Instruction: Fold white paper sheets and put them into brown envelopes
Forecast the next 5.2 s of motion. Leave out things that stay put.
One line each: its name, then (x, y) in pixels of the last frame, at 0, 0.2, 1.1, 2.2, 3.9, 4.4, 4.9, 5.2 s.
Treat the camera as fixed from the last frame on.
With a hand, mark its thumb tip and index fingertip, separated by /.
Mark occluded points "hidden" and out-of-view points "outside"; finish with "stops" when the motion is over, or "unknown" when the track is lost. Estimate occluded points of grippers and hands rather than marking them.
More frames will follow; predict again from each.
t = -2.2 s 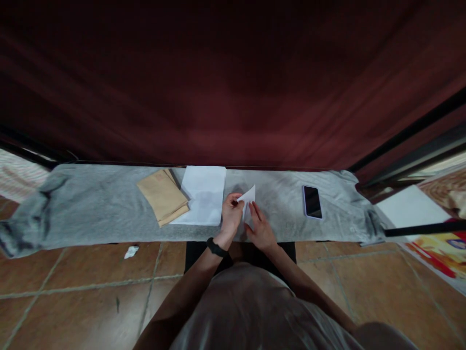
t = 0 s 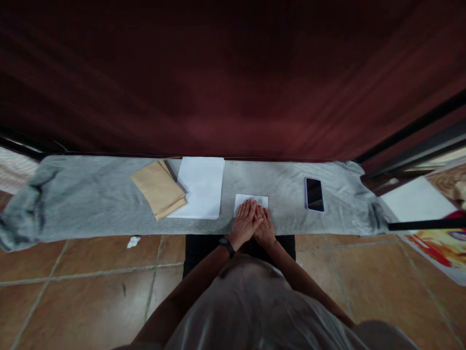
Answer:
brown envelope: (157, 188) (157, 188) (157, 188) (157, 188) (166, 196) (210, 204) (225, 210) (229, 214)
left hand: (261, 220)/(256, 204) (257, 224)/(252, 206) (248, 225)/(246, 207) (245, 211)/(245, 198) (171, 215)/(162, 218) (224, 218)/(226, 217) unknown
right hand: (251, 223)/(250, 209) (258, 222)/(258, 207) (256, 226)/(258, 211) (251, 215)/(251, 202) (253, 211)/(256, 200) (238, 213)/(235, 210) (251, 216)/(246, 216) (253, 221)/(247, 220)

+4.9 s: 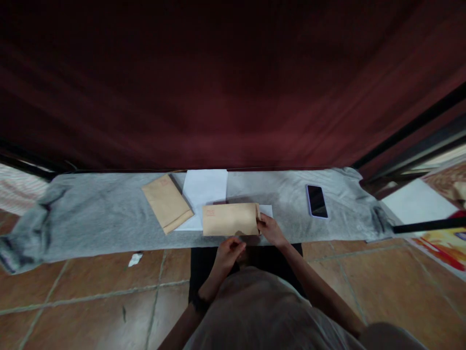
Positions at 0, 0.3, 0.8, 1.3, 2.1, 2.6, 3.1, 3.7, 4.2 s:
folded white paper: (265, 211) (265, 211) (265, 211) (265, 211) (265, 211) (265, 211) (255, 216) (259, 225) (262, 214)
brown envelope: (231, 220) (235, 224) (238, 230) (248, 252) (242, 240) (213, 240) (214, 242) (216, 238) (220, 228)
right hand: (257, 225)/(252, 225) (259, 229)/(253, 229) (269, 225)/(267, 218) (278, 269)/(276, 273) (272, 234)/(265, 232) (262, 214)/(258, 202) (255, 212)/(246, 201) (262, 216)/(257, 207) (275, 205)/(277, 206)

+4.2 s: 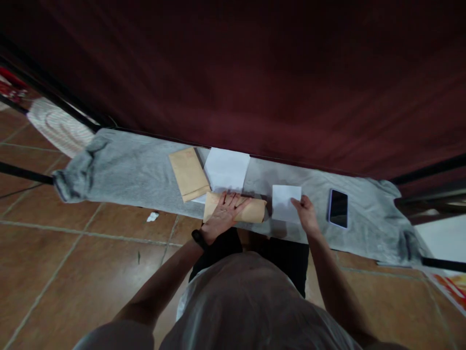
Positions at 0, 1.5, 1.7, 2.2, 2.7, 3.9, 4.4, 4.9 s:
folded white paper: (286, 204) (342, 198) (333, 200) (329, 205) (327, 205) hidden hidden hidden
brown envelope: (234, 208) (236, 205) (235, 204) (237, 205) (241, 205) (249, 207) (250, 207) (259, 200)
left hand: (237, 218)/(250, 199) (241, 219)/(245, 193) (242, 219)/(245, 192) (244, 220)/(247, 193) (246, 221)/(251, 194) (252, 222)/(261, 197) (251, 223)/(262, 198) (256, 215)/(261, 194)
right hand: (292, 200)/(293, 202) (286, 209)/(284, 209) (280, 211)/(279, 210) (277, 213)/(277, 215) (291, 210)/(290, 212) (273, 217)/(271, 217) (275, 219)/(275, 217) unknown

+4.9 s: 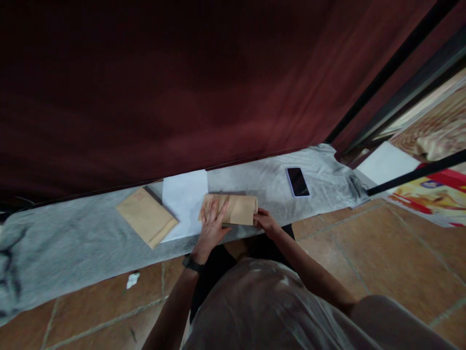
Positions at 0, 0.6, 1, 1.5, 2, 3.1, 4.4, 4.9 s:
brown envelope: (229, 209) (239, 196) (234, 199) stops
left hand: (231, 224)/(226, 203) (242, 217)/(240, 218) (231, 221)/(231, 216) (242, 200)/(240, 188) (243, 196)/(243, 185) (235, 231)/(244, 219) (249, 234)/(245, 219) (236, 232)/(234, 220)

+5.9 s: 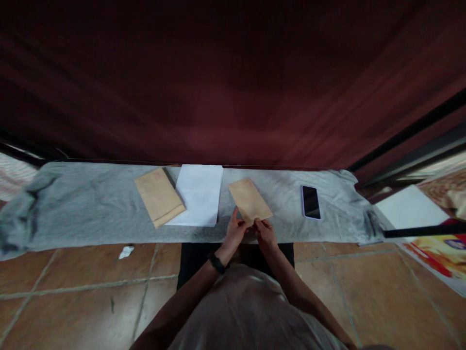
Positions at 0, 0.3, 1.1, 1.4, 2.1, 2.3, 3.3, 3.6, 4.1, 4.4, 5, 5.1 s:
left hand: (249, 221)/(240, 208) (235, 224)/(233, 207) (251, 207)/(253, 195) (248, 192)/(250, 182) (252, 218)/(254, 205) (251, 232)/(251, 215) (241, 251)/(243, 227) (240, 250)/(241, 228) (237, 226)/(237, 215) (239, 223)/(238, 221) (244, 230)/(242, 229) (244, 230)/(242, 229)
right hand: (255, 218)/(255, 224) (254, 227)/(249, 227) (247, 238)/(244, 223) (247, 237)/(244, 222) (247, 238)/(245, 226) (248, 240)/(244, 228) (250, 239)/(248, 224) (256, 238)/(255, 224) (257, 236)/(255, 223) (258, 235)/(255, 223) (258, 227)/(256, 227) (256, 229)/(255, 230)

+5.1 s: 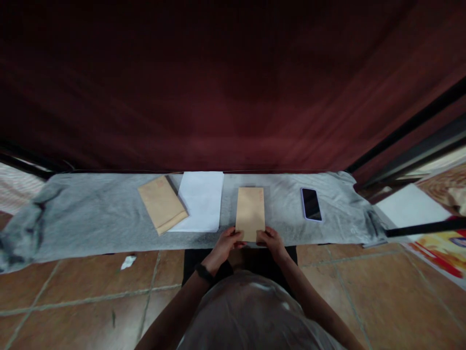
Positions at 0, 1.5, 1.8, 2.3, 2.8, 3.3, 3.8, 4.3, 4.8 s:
brown envelope: (250, 213) (245, 211) (285, 198) (291, 201) stops
left hand: (246, 234)/(245, 233) (238, 214)/(247, 214) (243, 225)/(245, 222) (240, 228)/(241, 228) (239, 230)/(240, 230) (228, 229)/(227, 222) (221, 225)/(219, 221) (209, 220)/(208, 224) (215, 224)/(220, 222)
right hand: (258, 232)/(258, 234) (264, 235)/(258, 221) (292, 217)/(294, 222) (296, 217)/(300, 223) (292, 220)/(297, 225) (295, 224)/(294, 227) (277, 228)/(277, 230) (277, 229)/(275, 228) (276, 228)/(274, 228)

